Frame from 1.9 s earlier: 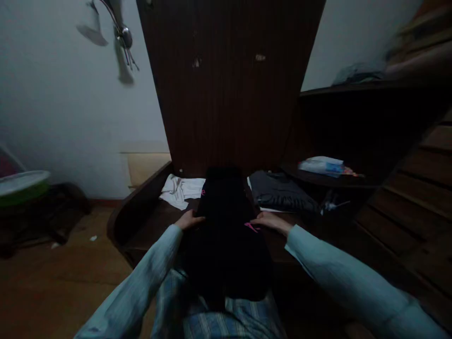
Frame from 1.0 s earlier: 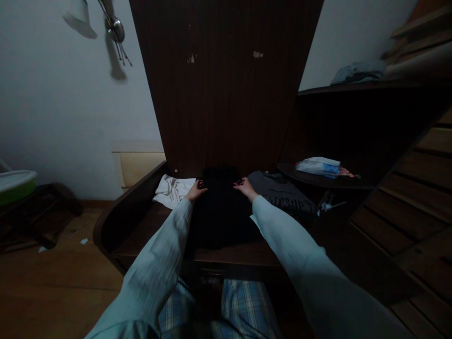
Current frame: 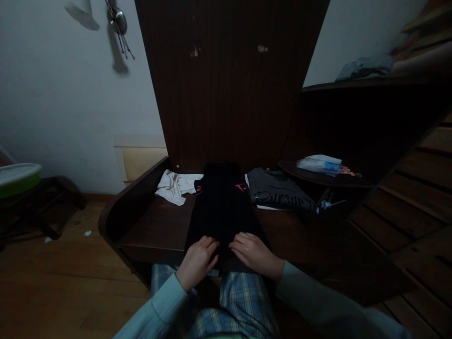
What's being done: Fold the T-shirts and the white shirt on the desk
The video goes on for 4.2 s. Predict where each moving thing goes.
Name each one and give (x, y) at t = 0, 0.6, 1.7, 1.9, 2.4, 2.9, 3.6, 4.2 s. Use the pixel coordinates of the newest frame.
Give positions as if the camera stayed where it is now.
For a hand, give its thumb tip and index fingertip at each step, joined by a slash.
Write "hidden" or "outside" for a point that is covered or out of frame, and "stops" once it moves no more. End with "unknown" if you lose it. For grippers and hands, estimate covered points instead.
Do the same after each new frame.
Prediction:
left hand: (216, 256)/(222, 248) (215, 260)/(219, 252) (185, 261)/(192, 246) (184, 262)/(191, 244) (187, 262)/(192, 250) (188, 261)/(191, 253) (190, 262)/(190, 242) (198, 267)/(199, 248)
right hand: (233, 250)/(228, 249) (227, 243)/(228, 248) (221, 257)/(219, 253) (224, 256)/(221, 251) (227, 257)/(219, 250) (222, 257)/(214, 245) (231, 260)/(221, 254) (228, 255)/(223, 249)

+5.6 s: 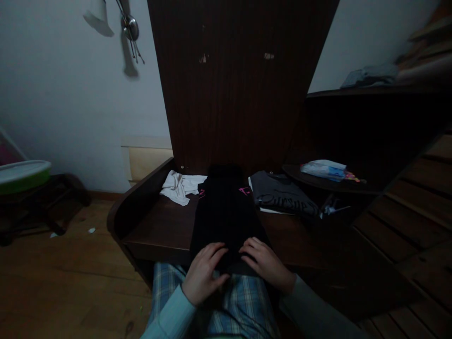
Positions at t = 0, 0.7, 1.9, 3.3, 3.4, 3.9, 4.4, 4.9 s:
left hand: (223, 274)/(228, 251) (225, 266)/(237, 256) (226, 266)/(236, 259) (235, 244)/(235, 226) (237, 240)/(233, 222) unknown
right hand: (245, 256)/(239, 254) (227, 214)/(225, 215) (225, 207)/(226, 207) (230, 206)/(227, 207) (230, 205)/(227, 205) (224, 208)/(225, 205) (223, 203)/(221, 205) (246, 228)/(240, 219)

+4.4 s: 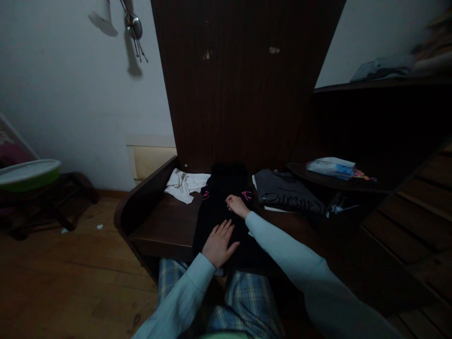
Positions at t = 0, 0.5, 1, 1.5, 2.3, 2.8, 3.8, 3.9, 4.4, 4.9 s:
black T-shirt with pink lettering: (230, 219) (232, 218) (231, 219) (229, 216) (230, 219) (232, 244) (231, 211) (231, 211) (230, 206) (230, 205)
left hand: (238, 242)/(235, 226) (237, 243)/(236, 227) (237, 249)/(240, 237) (222, 261)/(234, 244) (191, 255)/(205, 243) (191, 305)/(203, 279) (207, 203)/(207, 203) (207, 206)/(205, 206) (205, 194)/(202, 195) (201, 198)/(200, 197)
right hand: (227, 201)/(225, 203) (250, 227)/(244, 217) (272, 270)/(264, 247) (274, 264)/(261, 247) (277, 263)/(257, 252) (294, 292)/(275, 287) (264, 210)/(261, 208) (263, 213)/(261, 211) (256, 197)/(254, 196) (254, 199)/(252, 193)

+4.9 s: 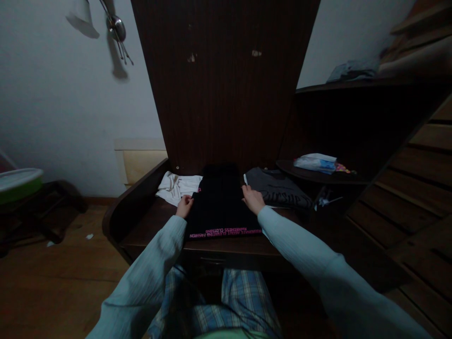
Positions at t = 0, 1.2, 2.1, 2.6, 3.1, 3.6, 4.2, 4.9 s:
black T-shirt with pink lettering: (222, 205) (223, 207) (223, 220) stops
left hand: (194, 200)/(192, 199) (189, 231)/(189, 223) (202, 229)/(208, 220) (204, 209)/(206, 205) (195, 211)/(198, 204) (191, 205)/(192, 202) (190, 206)/(191, 205) (196, 205)/(194, 203)
right hand: (245, 198)/(243, 192) (255, 230)/(260, 238) (246, 226)/(245, 224) (236, 211)/(234, 205) (247, 207)/(240, 208) (241, 211)/(237, 212) stops

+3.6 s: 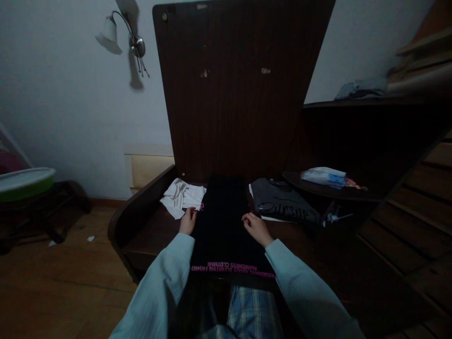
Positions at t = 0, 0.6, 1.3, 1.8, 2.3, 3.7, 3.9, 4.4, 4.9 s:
black T-shirt with pink lettering: (226, 230) (226, 229) (227, 230) (227, 230) (227, 231) (228, 237) (228, 235) (222, 233) (227, 243)
left hand: (195, 213)/(196, 210) (194, 214)/(196, 213) (200, 214)/(199, 211) (206, 214)/(203, 211) (213, 195)/(209, 201) (211, 234)/(210, 223) (211, 232)/(212, 221) (209, 219)/(210, 220) (192, 231)/(198, 225)
right hand: (246, 223)/(242, 223) (246, 222)/(242, 223) (246, 222)/(242, 223) (246, 222)/(242, 221) (246, 222)/(242, 221) (243, 212)/(240, 210) (228, 186)/(226, 184) (217, 187)/(216, 185) (270, 246)/(272, 240)

